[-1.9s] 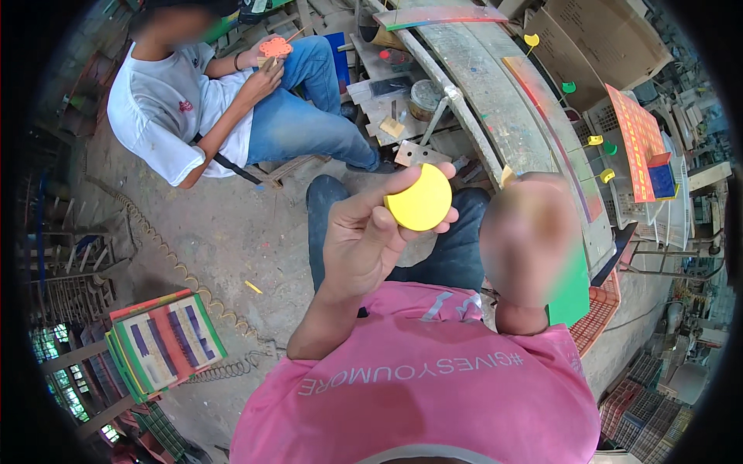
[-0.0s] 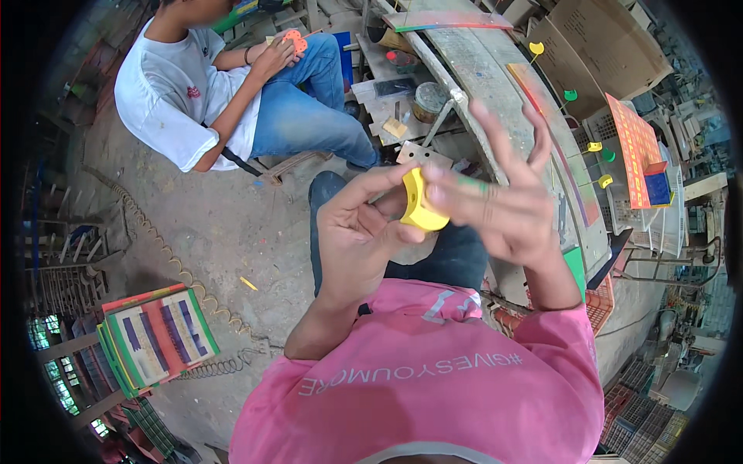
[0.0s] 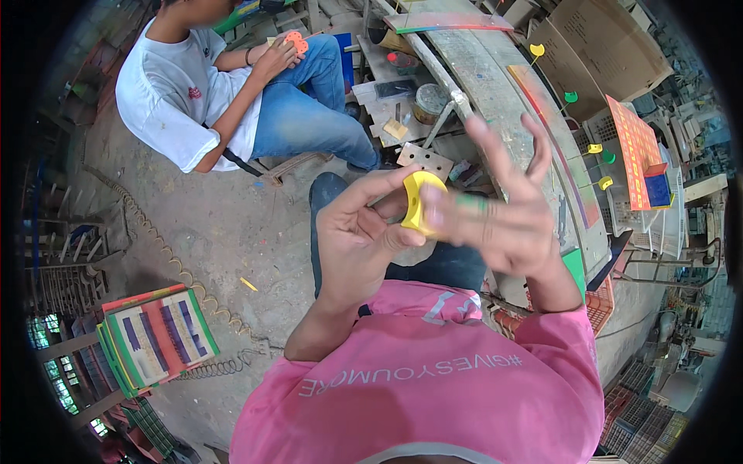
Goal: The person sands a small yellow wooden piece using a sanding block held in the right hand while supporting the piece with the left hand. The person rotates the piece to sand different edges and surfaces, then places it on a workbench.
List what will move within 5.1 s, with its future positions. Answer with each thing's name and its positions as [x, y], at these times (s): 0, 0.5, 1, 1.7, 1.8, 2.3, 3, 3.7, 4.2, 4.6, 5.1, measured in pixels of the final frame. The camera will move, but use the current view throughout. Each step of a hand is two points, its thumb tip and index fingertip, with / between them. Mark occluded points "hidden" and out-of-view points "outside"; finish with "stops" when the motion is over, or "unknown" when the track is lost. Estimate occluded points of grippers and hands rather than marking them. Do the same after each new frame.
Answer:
yellow crescent wooden piece: [423, 203] [421, 216] [423, 215] [426, 221] [430, 210] [440, 204] [434, 194] [257, 232] [202, 269] [217, 266] [240, 269]
tan sandpaper pad: [433, 220] [442, 225] [432, 250] [446, 222] [436, 243] [511, 179] [445, 198] [277, 232] [223, 252] [237, 288] [248, 210]
left hand: [414, 235]/[404, 166] [407, 242]/[424, 178] [391, 235]/[429, 179] [402, 236]/[429, 172] [408, 239]/[430, 171] [423, 234]/[439, 168] [437, 231]/[420, 155] [248, 260]/[238, 186] [179, 298]/[202, 219] [183, 295]/[231, 220] [194, 283]/[254, 218]
right hand: [458, 233]/[426, 219] [461, 227]/[433, 215] [461, 229]/[437, 216] [459, 225]/[444, 217] [460, 233]/[445, 223] [499, 201]/[490, 175] [468, 205]/[440, 191] [304, 228]/[272, 227] [244, 260]/[221, 270] [246, 266]/[230, 271] [282, 240]/[237, 249]

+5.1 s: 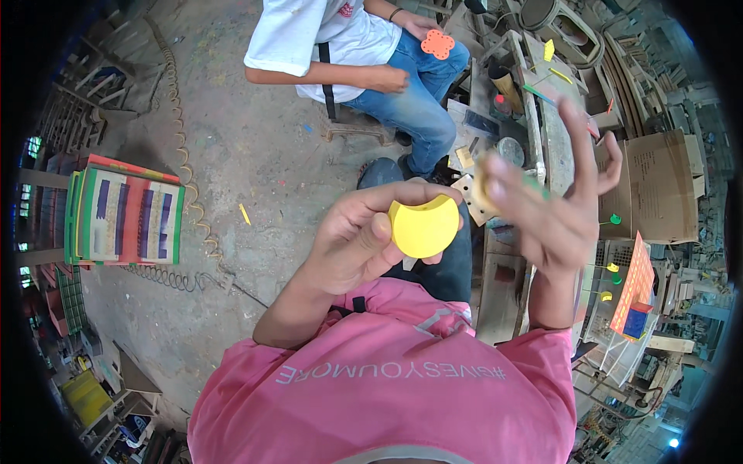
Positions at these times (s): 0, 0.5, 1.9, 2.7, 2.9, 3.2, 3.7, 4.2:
yellow crescent wooden piece: [424, 227] [440, 222] [472, 204] [469, 209] [468, 202] [459, 203] [461, 205] [460, 217]
tan sandpaper pad: [484, 186] [436, 260] [451, 243] [470, 232] [463, 237] [472, 205] [464, 220] [469, 237]
left hand: [381, 215]/[438, 184] [393, 213]/[455, 194] [457, 247]/[460, 170] [460, 244]/[459, 167] [456, 243]/[453, 164] [452, 234]/[446, 160] [455, 232]/[450, 164] [445, 233]/[466, 187]
right hand: [483, 227]/[462, 214] [478, 246]/[461, 245] [474, 239]/[465, 227] [489, 232]/[478, 215] [485, 240]/[474, 225] [503, 214]/[490, 193] [474, 244]/[466, 220] [487, 242]/[474, 226]

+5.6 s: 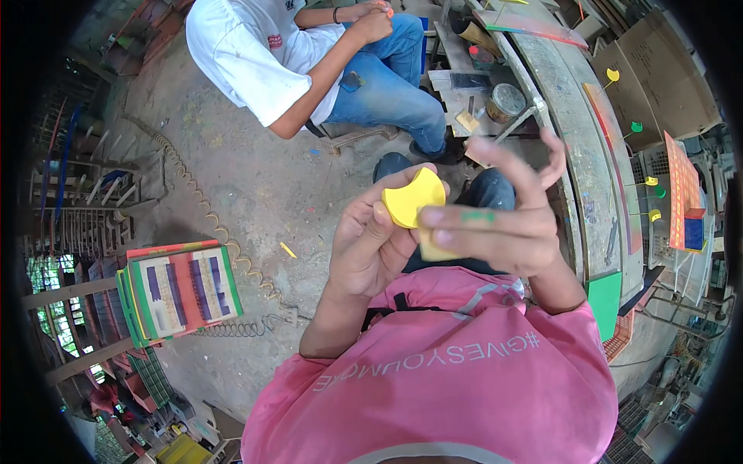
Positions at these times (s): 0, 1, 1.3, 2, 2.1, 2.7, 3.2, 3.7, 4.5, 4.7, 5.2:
yellow crescent wooden piece: [413, 198] [422, 191] [410, 194] [414, 205] [418, 206] [415, 204] [427, 202] [431, 209] [437, 219] [432, 206] [436, 222]
tan sandpaper pad: [437, 239] [436, 237] [475, 188] [472, 200] [462, 211] [465, 206] [473, 178] [468, 215] [483, 217] [473, 213] [486, 189]
left hand: [371, 203]/[419, 168] [427, 232]/[391, 165] [427, 233]/[379, 173] [433, 241]/[380, 201] [433, 242]/[380, 199] [393, 230]/[387, 186] [395, 222]/[416, 175] [405, 224]/[433, 179] [405, 220]/[446, 187] [404, 208]/[438, 171] [433, 223]/[434, 183]
right hand: [470, 214]/[442, 214] [459, 229]/[433, 223] [478, 211]/[465, 186] [478, 242]/[458, 212] [469, 252]/[445, 223] [459, 244]/[446, 221] [482, 215]/[469, 194] [475, 244]/[462, 225] [482, 247]/[472, 226] [477, 247]/[465, 225] [496, 239]/[478, 211]

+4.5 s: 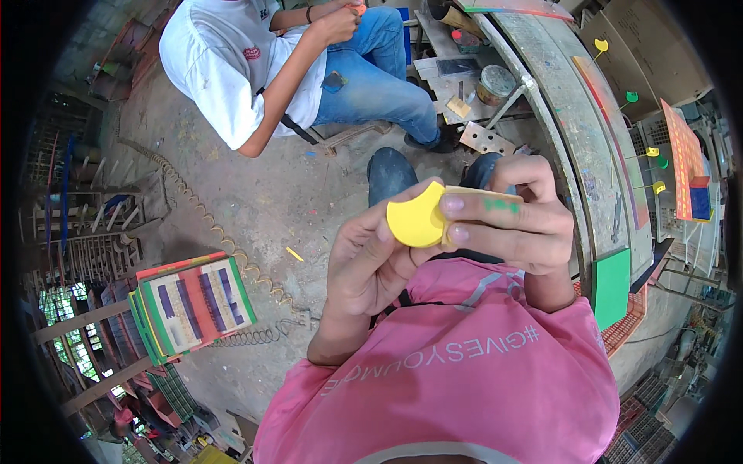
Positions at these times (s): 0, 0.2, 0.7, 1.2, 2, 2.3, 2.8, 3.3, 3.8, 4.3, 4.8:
yellow crescent wooden piece: [417, 217] [410, 204] [417, 220] [419, 225] [425, 216] [428, 211] [426, 216] [431, 216] [426, 216] [424, 220] [436, 214]
tan sandpaper pad: [464, 211] [455, 207] [466, 181] [461, 189] [463, 214] [450, 232] [463, 227] [508, 215] [490, 212] [475, 207] [450, 248]
left hand: [380, 222]/[426, 182] [378, 210]/[415, 166] [411, 222]/[415, 179] [414, 230]/[415, 180] [428, 238]/[413, 176] [431, 237]/[410, 174] [424, 235]/[411, 179] [431, 230]/[413, 171] [429, 233]/[408, 169] [424, 234]/[402, 170] [434, 232]/[423, 172]
right hand: [468, 243]/[452, 222] [463, 243]/[446, 221] [483, 233]/[458, 206] [481, 221]/[461, 201] [476, 243]/[460, 218] [471, 252]/[451, 234] [475, 251]/[465, 228] [500, 242]/[493, 215] [487, 241]/[475, 219] [483, 234]/[475, 209] [462, 268]/[448, 251]

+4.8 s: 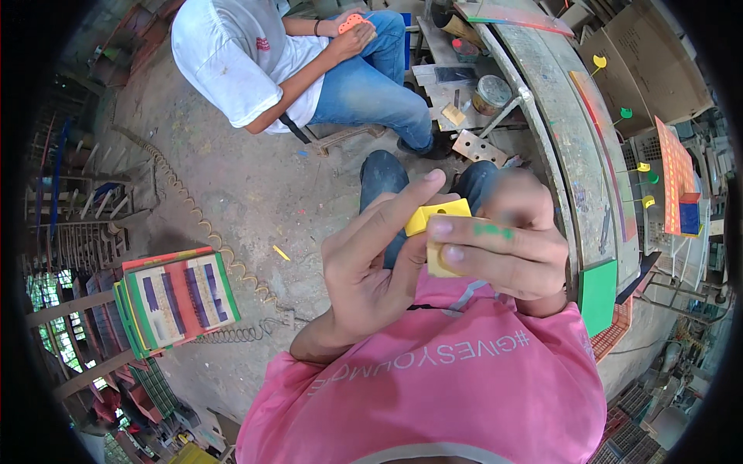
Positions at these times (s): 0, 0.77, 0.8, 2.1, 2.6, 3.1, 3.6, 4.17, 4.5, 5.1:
yellow crescent wooden piece: [435, 215] [427, 207] [426, 208] [485, 183] [511, 187] [556, 209] [582, 224] [592, 232] [589, 233] [580, 211]
tan sandpaper pad: [448, 247] [457, 224] [468, 216] [570, 211] [576, 246] [578, 264] [579, 274] [624, 239] [631, 245] [647, 214]
left hand: [432, 232]/[425, 173] [429, 225]/[416, 185] [428, 224]/[414, 185] [486, 207]/[488, 172] [509, 207]/[503, 172] [558, 230]/[560, 189] [584, 245]/[592, 208] [590, 257]/[598, 211] [586, 260]/[596, 208] [575, 198]/[577, 201]
right hand: [459, 268]/[447, 250] [469, 247]/[459, 224] [476, 244]/[465, 219] [543, 183]/[520, 203] [489, 236]/[486, 248] [514, 294]/[512, 282] [532, 292]/[532, 285] [599, 242]/[600, 241] [596, 242]/[602, 244] [597, 215]/[595, 221]

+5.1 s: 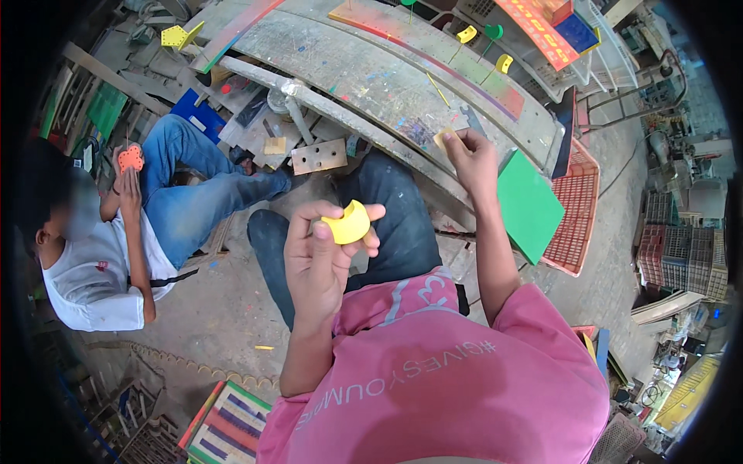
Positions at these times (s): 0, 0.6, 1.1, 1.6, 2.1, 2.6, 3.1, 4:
yellow crescent wooden piece: [346, 224] [305, 228] [289, 237] [307, 234] [334, 251] [312, 270] [312, 265] [248, 216]
tan sandpaper pad: [445, 139] [340, 122] [340, 122] [340, 122] [340, 122] hidden hidden outside
thin yellow stick: [438, 89] [451, 99] [469, 112] [439, 214] [433, 197] [448, 206] [422, 226] hidden
left hand: [320, 226]/[338, 214] [316, 245]/[305, 208] [278, 272]/[291, 214] [306, 269]/[290, 232] [321, 279]/[313, 248] [318, 283]/[305, 236] [325, 276]/[305, 239] [250, 213]/[244, 207]
right hand: [445, 137]/[452, 141] [443, 98]/[448, 99] [479, 124]/[468, 104] [413, 238]/[399, 222] [355, 248]/[346, 216] [495, 196]/[425, 199] [409, 244]/[409, 225] outside

